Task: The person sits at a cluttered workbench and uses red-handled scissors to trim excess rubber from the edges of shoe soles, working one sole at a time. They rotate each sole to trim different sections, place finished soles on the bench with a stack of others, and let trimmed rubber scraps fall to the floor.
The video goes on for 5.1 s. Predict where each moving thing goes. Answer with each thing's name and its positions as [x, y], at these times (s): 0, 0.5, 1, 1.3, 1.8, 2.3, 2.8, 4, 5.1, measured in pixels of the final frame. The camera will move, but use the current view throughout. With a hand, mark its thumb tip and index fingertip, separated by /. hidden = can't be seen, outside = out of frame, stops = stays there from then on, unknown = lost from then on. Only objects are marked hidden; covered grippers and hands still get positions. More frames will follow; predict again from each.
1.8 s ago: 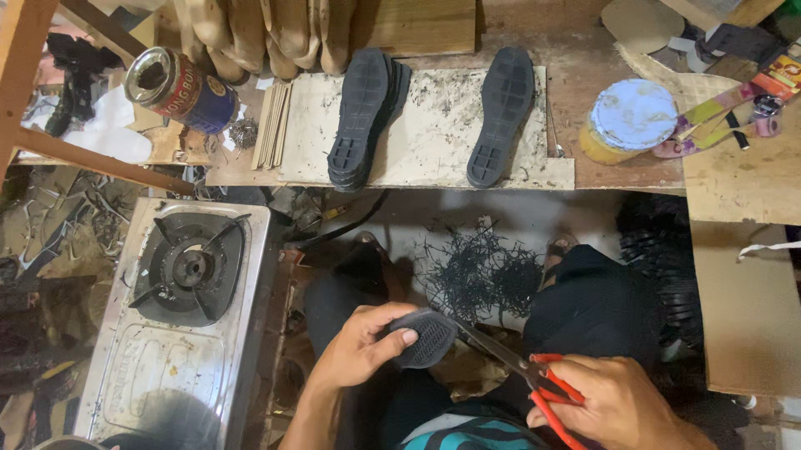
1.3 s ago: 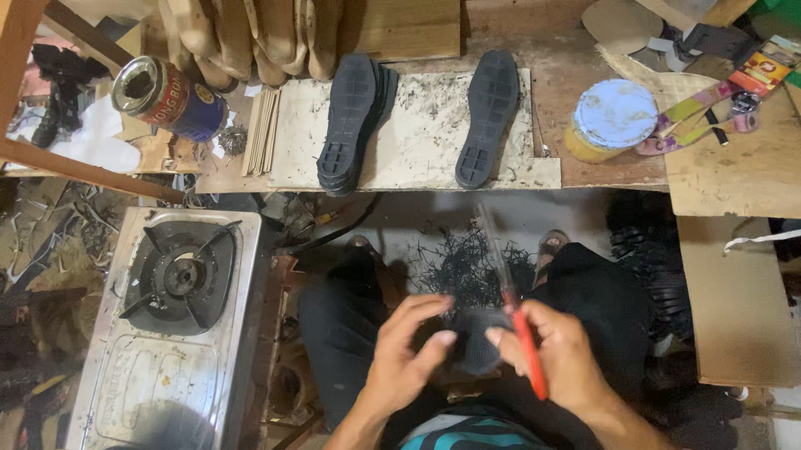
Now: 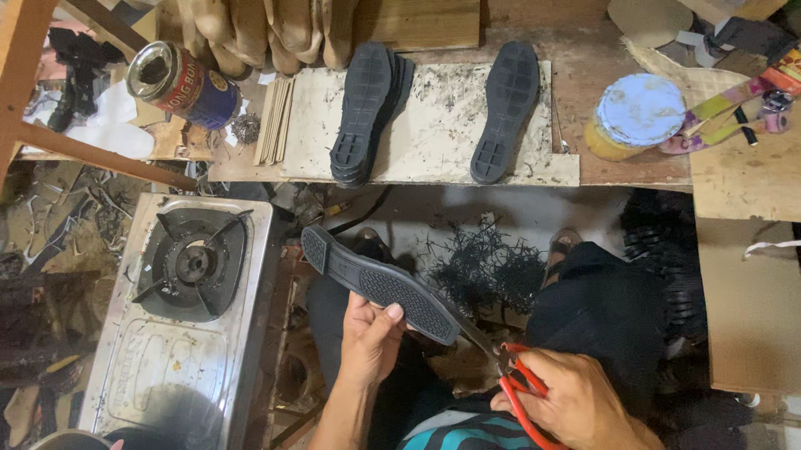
red-handled scissors: [503, 361] [496, 362] [498, 358] [503, 363] [496, 362] [495, 363] [490, 367] [480, 359] [478, 348]
black rubber shoe sole: [379, 285] [393, 293] [402, 299] [403, 302] [408, 312] [412, 316] [415, 316] [437, 342] [441, 340]
left hand: [396, 307]/[385, 275] [408, 320]/[400, 286] [418, 330]/[412, 294] [404, 331]/[413, 299] [414, 329]/[413, 293] [419, 331]/[419, 294] [409, 315]/[408, 283] [436, 339]/[436, 296] [417, 306]/[423, 284]
right hand: [495, 401]/[501, 356] [488, 401]/[499, 362] [488, 399]/[497, 355] [499, 405]/[505, 365] [484, 404]/[494, 360] [487, 406]/[493, 353] [484, 404]/[493, 368] [475, 391]/[471, 365] [470, 383]/[481, 352]

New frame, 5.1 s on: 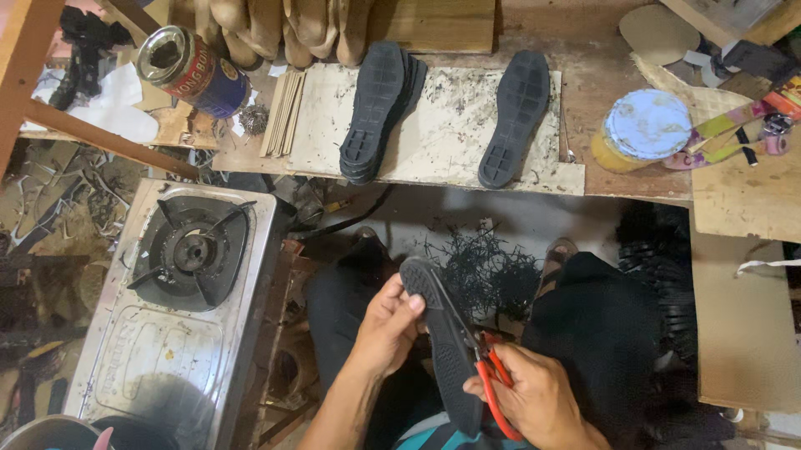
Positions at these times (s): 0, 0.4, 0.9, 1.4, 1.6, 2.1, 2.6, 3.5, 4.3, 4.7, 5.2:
red-handled scissors: [479, 350] [478, 337] [497, 352] [488, 341] [507, 357] [536, 370] [557, 377] [526, 339] [529, 340] [541, 354] [545, 364]
black rubber shoe sole: [444, 340] [453, 349] [425, 319] [433, 330] [430, 327] [445, 340] [420, 324] [406, 352] [398, 375] [385, 383] [387, 397]
left hand: [422, 305]/[428, 283] [432, 311]/[435, 290] [414, 316]/[425, 288] [428, 329]/[439, 302] [420, 332]/[434, 304] [443, 347]/[462, 315] [442, 347]/[456, 318] [394, 274]/[446, 299] [417, 299]/[455, 359] [425, 312]/[459, 360] [440, 335]/[458, 396]
right hand: [470, 384]/[482, 354] [460, 372]/[486, 337] [486, 393]/[498, 344] [473, 389]/[493, 337] [498, 406]/[509, 356] [538, 427]/[545, 370] [562, 429]/[562, 386] [517, 378]/[533, 340] [531, 383]/[546, 340] [554, 396]/[555, 342] [562, 411]/[575, 361]

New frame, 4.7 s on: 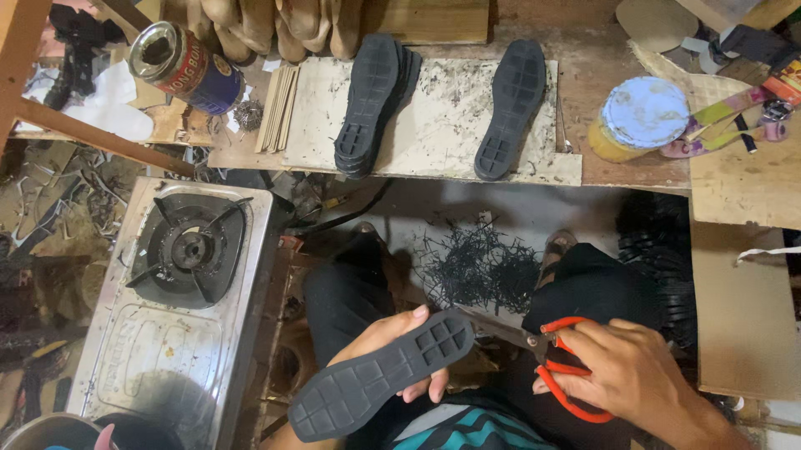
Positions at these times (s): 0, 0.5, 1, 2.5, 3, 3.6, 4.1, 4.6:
red-handled scissors: [538, 345] [542, 354] [564, 330] [573, 227] [566, 219] [566, 246] [559, 257] [551, 257]
black rubber shoe sole: [382, 376] [384, 390] [440, 327] [502, 106] stops
left hand: [421, 304]/[455, 352] [436, 328]/[454, 388] [437, 306]/[441, 251] outside/[303, 342] unknown
right hand: [551, 387]/[551, 333] [559, 401]/[572, 352] [564, 369]/[573, 334] [559, 256]/[575, 246] [555, 241]/[558, 236] [555, 266]/[563, 261] [548, 272]/[559, 266] [548, 277]/[557, 254]

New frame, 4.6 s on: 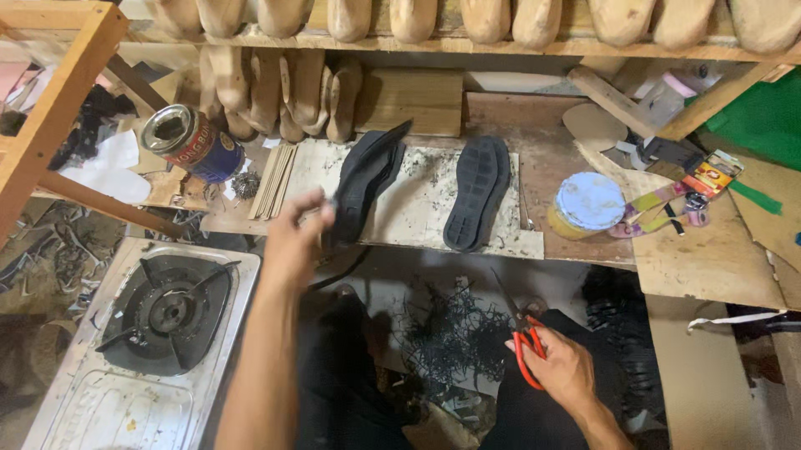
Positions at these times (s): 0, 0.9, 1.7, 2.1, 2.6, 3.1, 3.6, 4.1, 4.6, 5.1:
red-handled scissors: [522, 325] [491, 424] [484, 431] [481, 424] [483, 422] [483, 418] [481, 410] [479, 416] [458, 397] [463, 396]
black rubber shoe sole: [363, 179] [393, 314] [388, 321] [414, 340] [418, 344] [423, 349] [430, 363] [390, 332] [420, 376] [420, 369]
left hand: [336, 220]/[331, 199] [413, 355]/[411, 320] [400, 345]/[397, 316] [422, 360]/[419, 329] [430, 363]/[428, 329] [431, 366]/[429, 333] [435, 382]/[436, 346] [393, 342]/[390, 315] [420, 374]/[418, 343] [414, 375]/[418, 344]
right hand: [520, 344]/[526, 322] outside/[498, 443] outside/[477, 437] outside/[481, 448] [472, 442]/[468, 447] [474, 437]/[464, 439] [478, 446]/[466, 423] [477, 449]/[473, 437] [446, 424]/[465, 406] [452, 433]/[469, 419]

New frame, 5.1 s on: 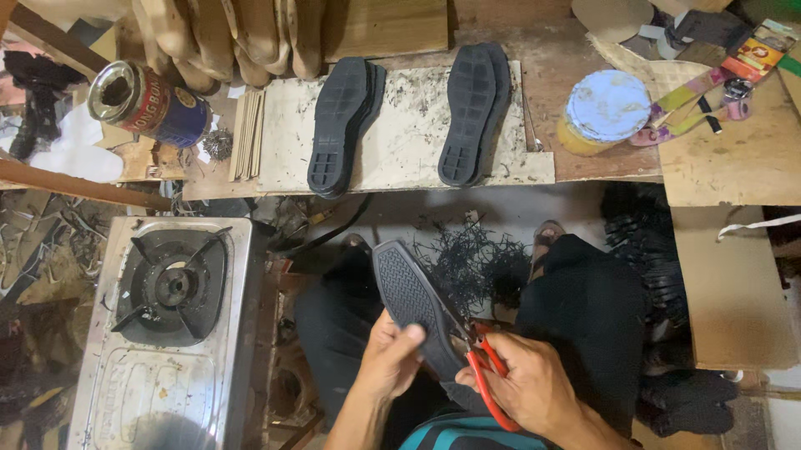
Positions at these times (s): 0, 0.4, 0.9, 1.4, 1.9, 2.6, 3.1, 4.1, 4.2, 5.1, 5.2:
red-handled scissors: [472, 340] [470, 334] [473, 341] [483, 344] [478, 340] [503, 367] [514, 370] [497, 312] [492, 327] [494, 363] [493, 362]
black rubber shoe sole: [423, 320] [423, 319] [420, 317] [411, 313] [413, 331] [412, 344] [415, 349] [407, 297] [380, 292] [368, 297] [368, 298]
left hand: [417, 325]/[420, 293] [408, 312]/[406, 288] [405, 318]/[410, 299] [397, 317]/[403, 298] [401, 330]/[409, 311] [399, 344]/[411, 331] [402, 348]/[414, 334] [411, 314]/[409, 285] [392, 306]/[386, 278] [380, 318]/[370, 290] [383, 319]/[374, 292]
right hand: [463, 377]/[480, 362] [457, 371]/[474, 347] [459, 377]/[477, 349] [475, 377]/[485, 358] [472, 391]/[478, 335] [499, 423]/[506, 369] [516, 417]/[520, 377] [481, 353]/[487, 334] [484, 366]/[493, 344] [488, 403]/[494, 365] [486, 404]/[492, 361]

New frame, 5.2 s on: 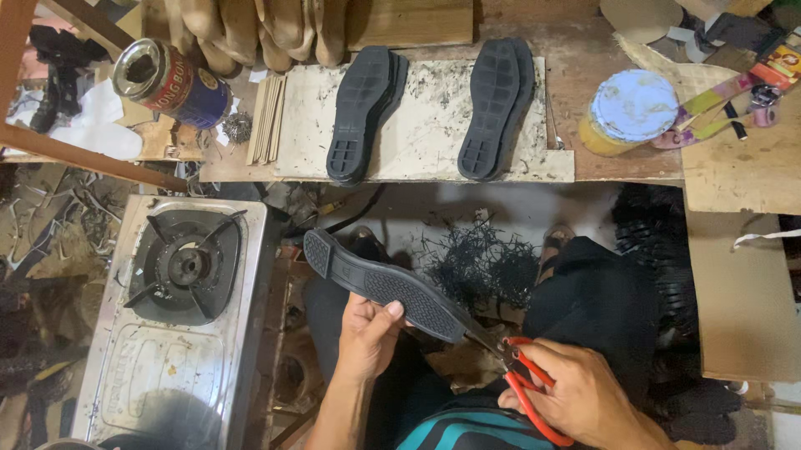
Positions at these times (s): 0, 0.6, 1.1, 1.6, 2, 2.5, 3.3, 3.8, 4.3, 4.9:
red-handled scissors: [507, 355] [505, 356] [504, 366] [495, 361] [491, 360] [488, 367] [485, 359] [475, 348] [479, 334] [484, 337]
black rubber shoe sole: [383, 285] [401, 296] [406, 305] [414, 320] [418, 321] [414, 336] [431, 328] [430, 332] [434, 319] [438, 327]
left hand: [397, 307]/[389, 280] [417, 327]/[416, 296] [401, 317]/[414, 291] [417, 325]/[414, 291] [413, 314]/[417, 297] [413, 311]/[411, 280] [417, 314]/[421, 285] [419, 313]/[423, 286] [418, 313]/[432, 294] [423, 320]/[435, 304]
right hand: [498, 396]/[506, 354] [499, 399]/[506, 358] [500, 408]/[511, 381] [484, 403]/[505, 376] [484, 401]/[497, 371] [483, 405]/[496, 386] [483, 395]/[490, 380] [466, 382]/[483, 364] [465, 368]/[479, 346] [470, 381]/[487, 340]

